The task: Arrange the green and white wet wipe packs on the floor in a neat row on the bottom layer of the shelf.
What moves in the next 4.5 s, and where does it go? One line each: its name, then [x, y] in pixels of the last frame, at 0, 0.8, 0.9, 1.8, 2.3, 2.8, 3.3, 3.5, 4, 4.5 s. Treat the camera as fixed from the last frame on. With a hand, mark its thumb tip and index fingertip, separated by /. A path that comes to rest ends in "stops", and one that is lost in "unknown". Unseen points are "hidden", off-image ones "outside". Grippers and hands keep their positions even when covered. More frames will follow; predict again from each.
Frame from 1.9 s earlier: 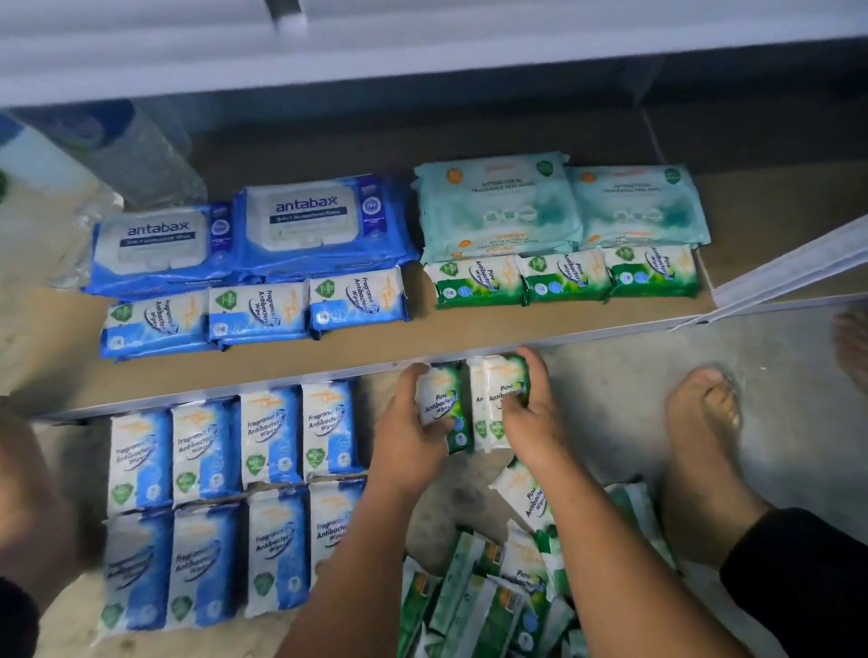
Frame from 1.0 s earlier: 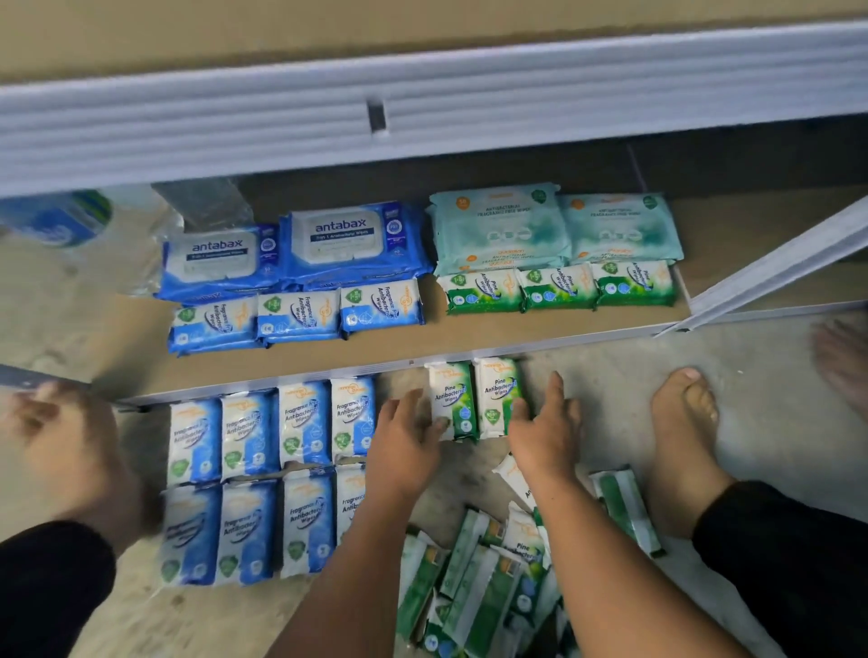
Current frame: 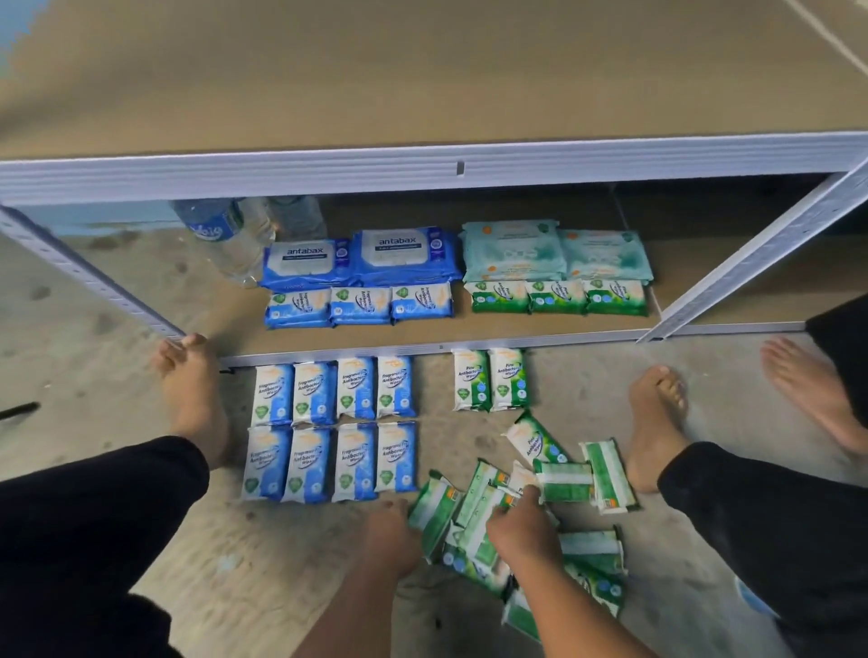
green and white wet wipe pack: [434, 513] [440, 510] [439, 504] [480, 494] [538, 451] [562, 400] [551, 374] [549, 376] stops
green and white wet wipe pack: [484, 526] [500, 519] [506, 507] [567, 505] [611, 477] [622, 401] [597, 384] [592, 387] [591, 384] [585, 377]
left hand: [411, 527]/[411, 516] [453, 535]/[424, 506] [451, 534]/[428, 518] [483, 485]/[498, 492] [554, 453]/[517, 412] [576, 412]/[563, 367] [562, 374]/[552, 345] [556, 376]/[549, 345] [551, 374]/[542, 342] [551, 388]/[536, 354]
right hand: [500, 509]/[525, 491] [479, 514]/[528, 488] [486, 506]/[532, 489] [565, 516]/[570, 500] [609, 492]/[642, 439] [631, 401]/[648, 373] [592, 388]/[613, 358] [587, 389]/[607, 362] [586, 384]/[605, 357] [584, 376]/[599, 352]

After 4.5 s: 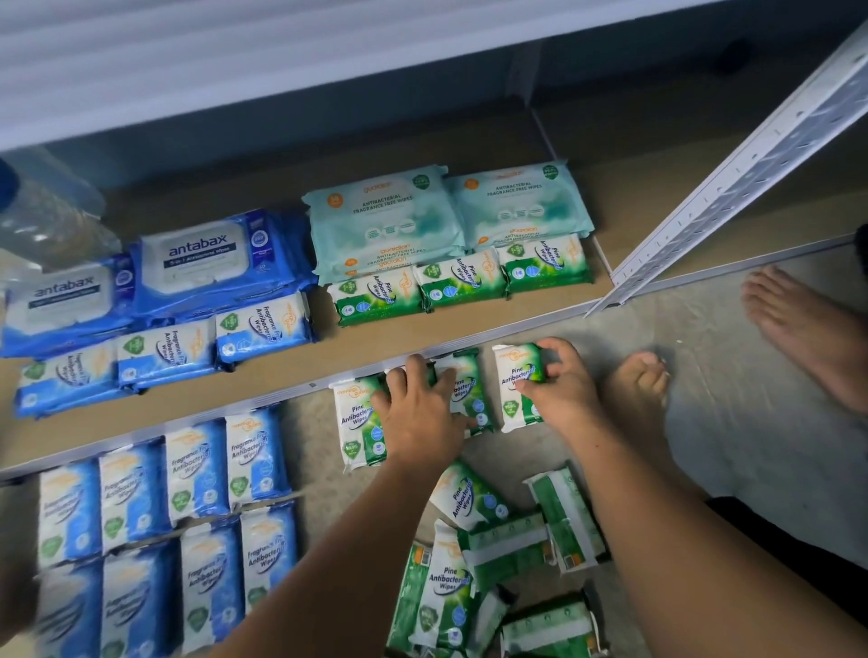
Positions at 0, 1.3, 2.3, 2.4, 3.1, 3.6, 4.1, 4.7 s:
green and white wet wipe pack: [408, 594] [408, 594] [403, 574] [386, 579] outside [368, 649] outside [428, 552]
green and white wet wipe pack: [507, 549] [507, 549] [488, 551] [489, 549] outside outside [562, 646] [547, 500]
left hand: [474, 414]/[448, 368] [364, 627]/[365, 599] [418, 643]/[367, 554] [420, 644]/[354, 563] outside outside/[375, 624] outside/[351, 614] [435, 571]/[407, 500]
right hand: [518, 385]/[533, 348] [496, 615]/[492, 536] [493, 584]/[494, 508] [492, 584]/[498, 509] [498, 642]/[472, 638] outside/[501, 653] [578, 619]/[632, 553] [540, 484]/[566, 441]

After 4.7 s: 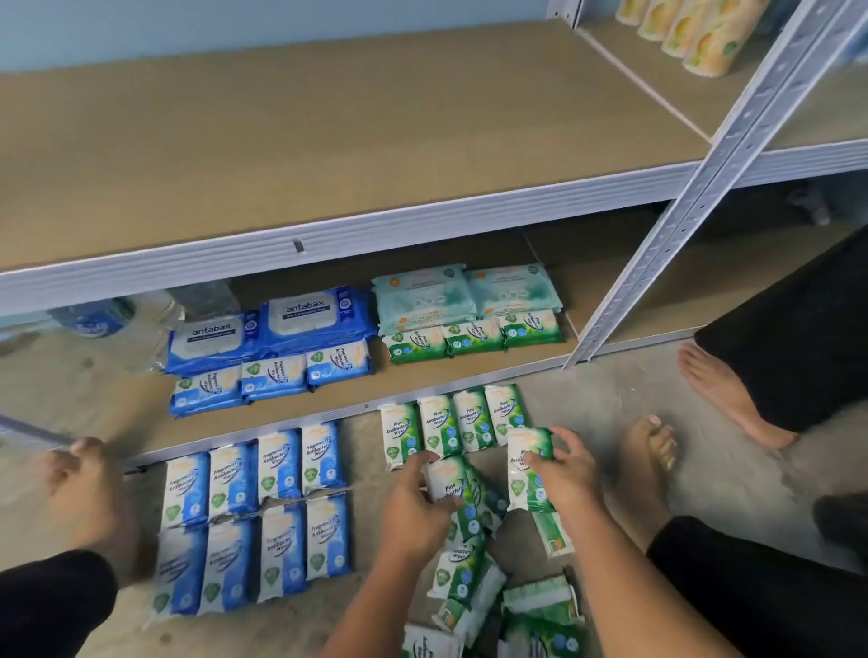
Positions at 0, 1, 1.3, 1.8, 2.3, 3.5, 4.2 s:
green and white wet wipe pack: [453, 497] [473, 429] [478, 415] stops
green and white wet wipe pack: [530, 468] [523, 411] [510, 409] stops
green and white wet wipe pack: [457, 567] [457, 567] [457, 567] [457, 567] [457, 567] [428, 533] [390, 556]
green and white wet wipe pack: [486, 502] [486, 502] [486, 502] [486, 502] [486, 502] [477, 478] [491, 552]
left hand: [458, 502]/[441, 458] [480, 415]/[470, 385] [481, 424]/[473, 398] [480, 425]/[472, 398] [439, 510]/[429, 504] [448, 552]/[415, 524] [403, 557]/[380, 516]
right hand: [526, 459]/[542, 432] [524, 408]/[532, 381] [510, 404]/[522, 375] [516, 408]/[517, 389] [522, 465]/[527, 447] [464, 496]/[489, 486] [477, 556]/[492, 514]

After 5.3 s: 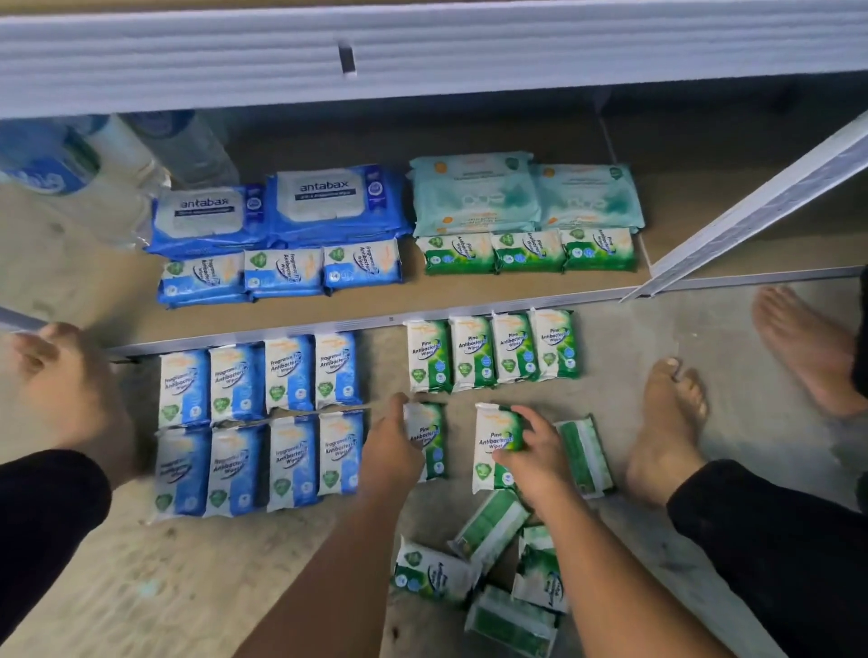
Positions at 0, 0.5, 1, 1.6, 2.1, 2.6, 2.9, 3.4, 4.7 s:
green and white wet wipe pack: [498, 446] [480, 434] [472, 434] stops
green and white wet wipe pack: [433, 573] [433, 573] [433, 573] [433, 573] [433, 573] [448, 590] [441, 587] [423, 564] [429, 447]
green and white wet wipe pack: [540, 579] [540, 579] [540, 579] [540, 579] [540, 579] [543, 574] [534, 575] [535, 559] [490, 497]
left hand: [412, 448]/[411, 398] [406, 450]/[407, 402] [413, 444]/[410, 399] [406, 499]/[409, 463] [409, 613]/[425, 551] [403, 627]/[432, 560] [408, 631]/[422, 576] [446, 613]/[407, 575] [432, 463]/[421, 409]
right hand: [492, 459]/[508, 411] [479, 446]/[488, 401] [477, 442]/[489, 397] [528, 490]/[556, 428] [539, 634]/[566, 546] [562, 613]/[567, 542] [558, 624]/[554, 541] [536, 602]/[549, 538] [489, 513]/[505, 463]

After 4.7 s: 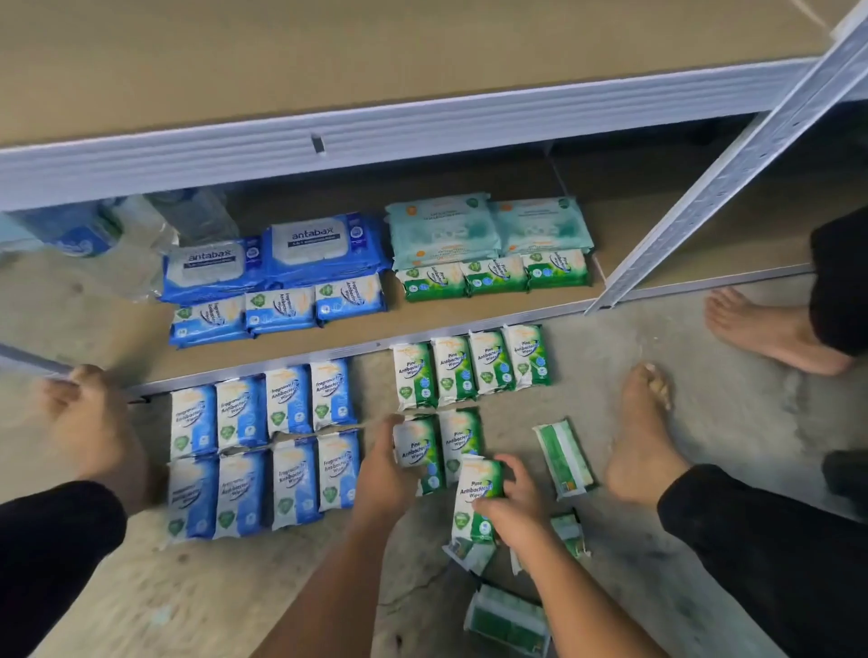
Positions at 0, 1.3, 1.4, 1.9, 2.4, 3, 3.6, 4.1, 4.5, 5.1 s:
green and white wet wipe pack: [477, 498] [459, 443] [458, 443] [461, 433] stops
green and white wet wipe pack: [471, 554] [471, 554] [471, 554] [471, 554] [471, 554] [494, 518] [490, 519] [475, 524] [474, 529] [500, 544]
green and white wet wipe pack: [564, 457] [564, 457] [564, 457] [564, 457] [564, 457] [563, 456] [556, 456] [563, 487] [581, 512] [609, 523]
left hand: [420, 468]/[407, 419] [417, 463]/[404, 412] [417, 464]/[405, 412] [408, 456]/[386, 416] [433, 552]/[431, 513] [494, 542]/[470, 497] [502, 549]/[475, 496] [483, 537]/[482, 516] [468, 566]/[475, 505] [498, 512]/[488, 462]
right hand: [476, 511]/[488, 465] [467, 449]/[472, 408] [467, 449]/[473, 407] [507, 465]/[512, 459] [581, 548]/[565, 536] [571, 495]/[576, 477] [551, 484]/[576, 451] [580, 496]/[554, 499] [611, 533]/[570, 524] [607, 527]/[613, 527]

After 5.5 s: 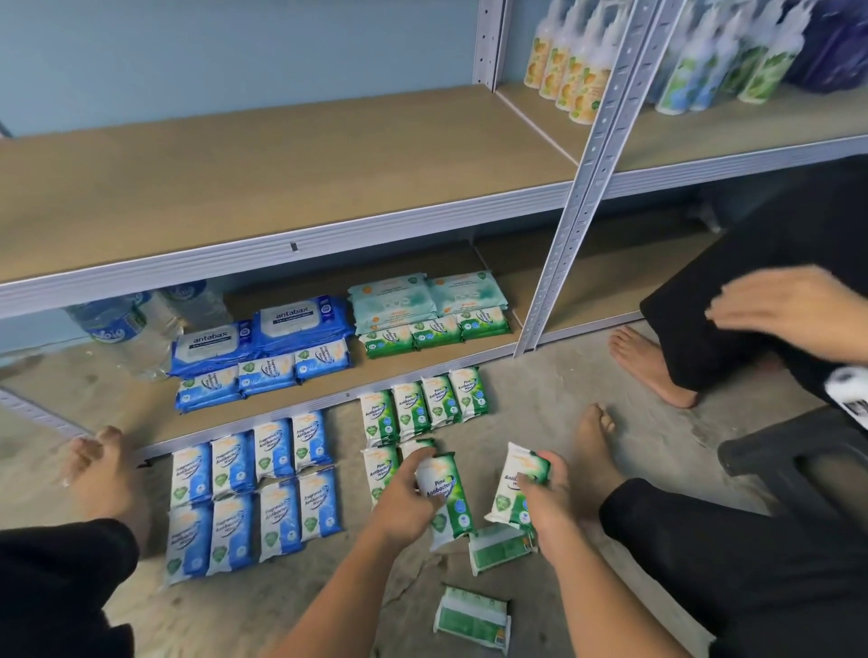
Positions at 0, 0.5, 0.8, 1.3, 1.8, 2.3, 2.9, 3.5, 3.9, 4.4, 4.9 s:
green and white wet wipe pack: [445, 498] [462, 455] [459, 452] [458, 457] stops
green and white wet wipe pack: [518, 486] [512, 464] [513, 461] [495, 446] [483, 446] stops
green and white wet wipe pack: [472, 617] [472, 617] [472, 617] [472, 617] [472, 617] [472, 617] [472, 617] [479, 618] [484, 624] [444, 580] [414, 530]
green and white wet wipe pack: [500, 545] [500, 545] [500, 545] [500, 545] [500, 545] [500, 545] [500, 545] [492, 546] [486, 552] [485, 521] [489, 496]
left hand: [442, 498]/[437, 453] [455, 447]/[453, 415] [455, 442]/[450, 414] [467, 454]/[447, 424] [471, 451]/[448, 424] [463, 455]/[445, 434] [436, 552]/[427, 532] [445, 615]/[456, 570] [446, 615]/[459, 586] [423, 603]/[411, 580] [404, 552]/[411, 520]
right hand: [520, 484]/[533, 457] [509, 461]/[518, 437] [509, 457]/[518, 437] [496, 445]/[501, 420] [488, 446]/[493, 420] [494, 444]/[508, 429] [528, 534]/[522, 530] [519, 550]/[496, 517] [514, 554]/[488, 522] [486, 537]/[487, 510] [497, 494]/[478, 495]

